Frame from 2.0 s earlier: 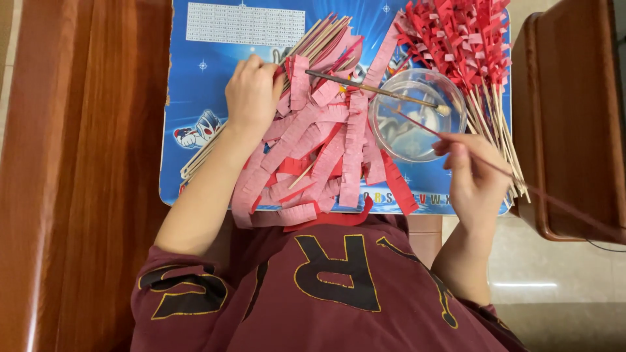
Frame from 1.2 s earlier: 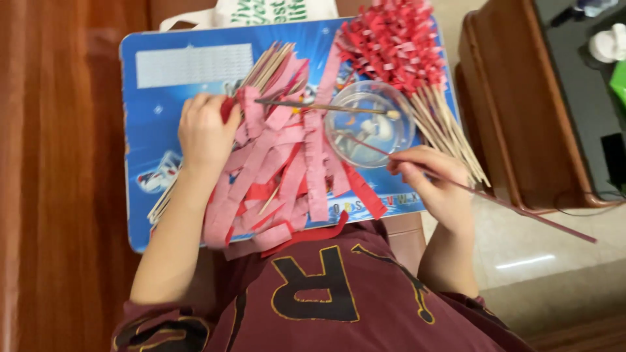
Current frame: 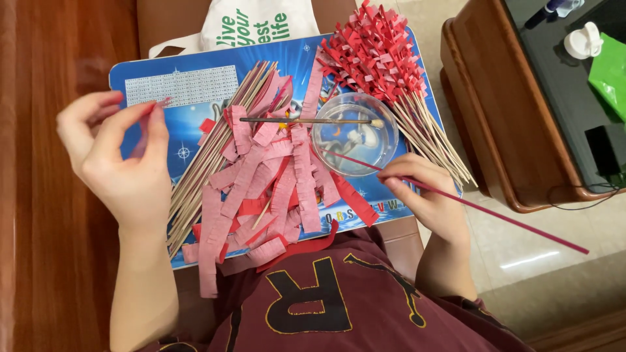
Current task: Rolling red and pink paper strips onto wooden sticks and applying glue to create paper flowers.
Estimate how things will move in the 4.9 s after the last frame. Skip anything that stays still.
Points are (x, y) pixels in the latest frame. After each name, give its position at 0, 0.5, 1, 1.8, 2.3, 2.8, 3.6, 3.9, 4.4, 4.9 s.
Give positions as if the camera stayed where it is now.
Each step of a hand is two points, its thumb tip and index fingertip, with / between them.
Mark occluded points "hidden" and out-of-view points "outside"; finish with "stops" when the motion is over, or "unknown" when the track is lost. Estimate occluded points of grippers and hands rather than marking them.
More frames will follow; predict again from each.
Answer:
thin red wooden stick: (456, 198) (441, 187) (439, 186) (426, 181) (403, 145) (414, 137) (387, 136) (388, 137) (383, 141) (384, 141)
pink and red fringed paper strip: (156, 115) (197, 160) (188, 158) (172, 156) (289, 115) (349, 98) (383, 69) (379, 81) (399, 95) (398, 94)
red fringed paper strip: hidden (180, 119) (220, 175) stops
left hand: (158, 109)/(148, 106) (202, 116)/(180, 118) (197, 119)/(202, 110) (114, 91)/(112, 83) (280, 82)/(282, 65) (338, 50)/(344, 38) (353, 52)/(364, 31) (356, 59)/(364, 40) (355, 72)/(364, 54) (356, 71)/(362, 55)
right hand: (391, 179)/(386, 175) (402, 168)/(391, 162) (405, 167)/(394, 162) (404, 163)/(394, 159) (409, 158)/(399, 131) (413, 169)/(420, 140) (386, 170)/(391, 144) (389, 172)/(395, 146) (388, 175)/(393, 152) (389, 175)/(394, 153)

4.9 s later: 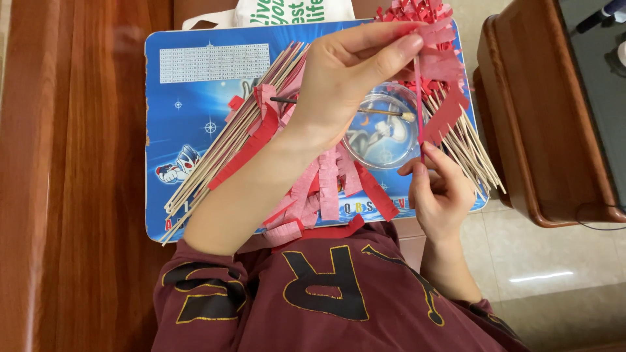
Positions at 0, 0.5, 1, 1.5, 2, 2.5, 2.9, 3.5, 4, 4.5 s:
thin red wooden stick: (421, 129) (414, 133) (411, 135) (409, 133) (409, 132) (406, 131) (413, 133) (416, 137) (416, 134) (420, 133)
pink and red fringed paper strip: (446, 78) (436, 81) (431, 103) (430, 108) (423, 105) (417, 111) (418, 110) (426, 110) (429, 98) (434, 103)
left hand: (404, 50)/(412, 34) (400, 55)/(412, 44) (401, 55)/(410, 40) (403, 51)/(410, 38) (399, 48)/(407, 32) (398, 50)/(403, 39) (393, 51)/(400, 33) (401, 59)/(411, 42) (408, 72)/(416, 52) (412, 78)/(424, 59)
right hand: (418, 166)/(426, 143) (413, 169)/(419, 146) (415, 170)/(414, 146) (406, 169)/(408, 152) (408, 166)/(411, 143) (409, 171)/(408, 144) (413, 168)/(412, 142) (415, 162)/(407, 138) (414, 161)/(400, 152) (419, 164)/(409, 140)

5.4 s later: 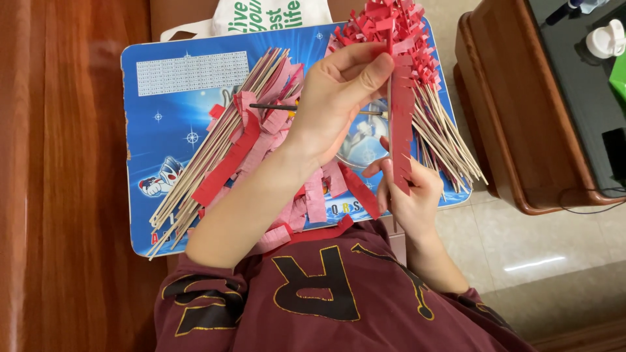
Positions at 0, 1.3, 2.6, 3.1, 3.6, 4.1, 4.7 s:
thin red wooden stick: (391, 122) (394, 119) (399, 110) (405, 106) (397, 107) (396, 108) (390, 112)
pink and red fringed paper strip: (401, 106) (409, 102) (411, 98) (418, 96) (409, 91) (409, 85) (396, 89)
left hand: (379, 65)/(390, 52) (380, 77)/(393, 73) (394, 98)/(398, 80) (392, 96)/(406, 83) (394, 97)/(400, 84) (391, 95)/(394, 84) (384, 103)/(390, 94)
right hand: (387, 161)/(378, 144) (401, 164)/(381, 152) (398, 160)/(393, 154) (406, 158)/(394, 154) (397, 158)/(390, 151) (398, 153)/(389, 151) (394, 151)/(380, 150)

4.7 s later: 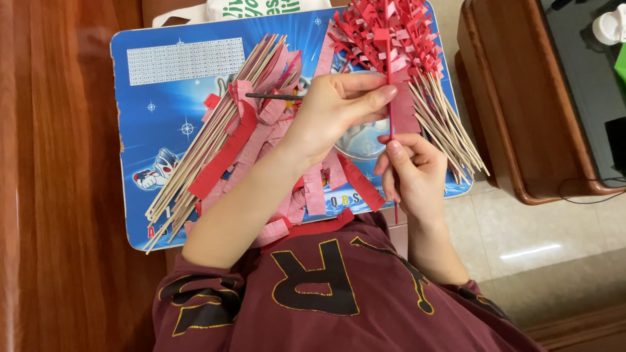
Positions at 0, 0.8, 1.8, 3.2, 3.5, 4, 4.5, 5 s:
thin red wooden stick: (391, 103) (351, 110) (357, 110) (378, 105) (382, 107) (383, 104) (370, 93) (374, 90)
pink and red fringed paper strip: (399, 78) (350, 76) (349, 72) (378, 67) (379, 71) (379, 71) (365, 55) (367, 51)
left hand: (386, 93)/(392, 83) (340, 75)/(345, 71) (341, 79)/(346, 74) (366, 97)/(382, 89) (376, 108)/(389, 103) (381, 121)/(392, 113) (373, 109)/(383, 102) (376, 116)/(390, 116)
right hand: (395, 143)/(381, 142) (402, 126)/(386, 125) (395, 134)/(381, 124) (383, 142)/(383, 124) (388, 141)/(386, 123) (397, 143)/(385, 130) (380, 146)/(377, 129) (391, 153)/(372, 144)

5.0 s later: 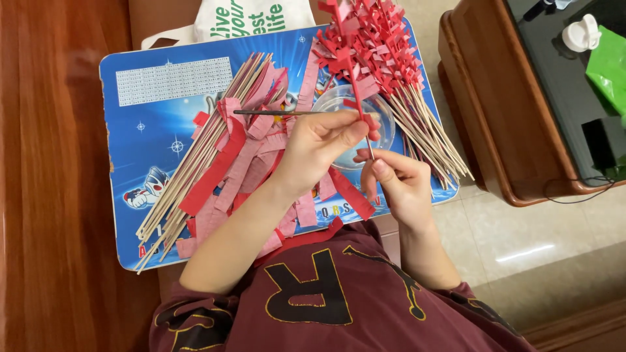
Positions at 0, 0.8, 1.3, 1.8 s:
thin red wooden stick: (358, 103) (364, 114) (378, 116) (377, 119)
pink and red fringed paper strip: (349, 66) (369, 80) (387, 83) (386, 83)
left hand: (361, 128)/(374, 127) (360, 129)/(370, 122) (371, 142)/(377, 130) (377, 150)/(372, 137)
right hand: (377, 162)/(359, 154) (443, 158)/(418, 132) (426, 168)/(407, 133) (431, 165)/(405, 132)

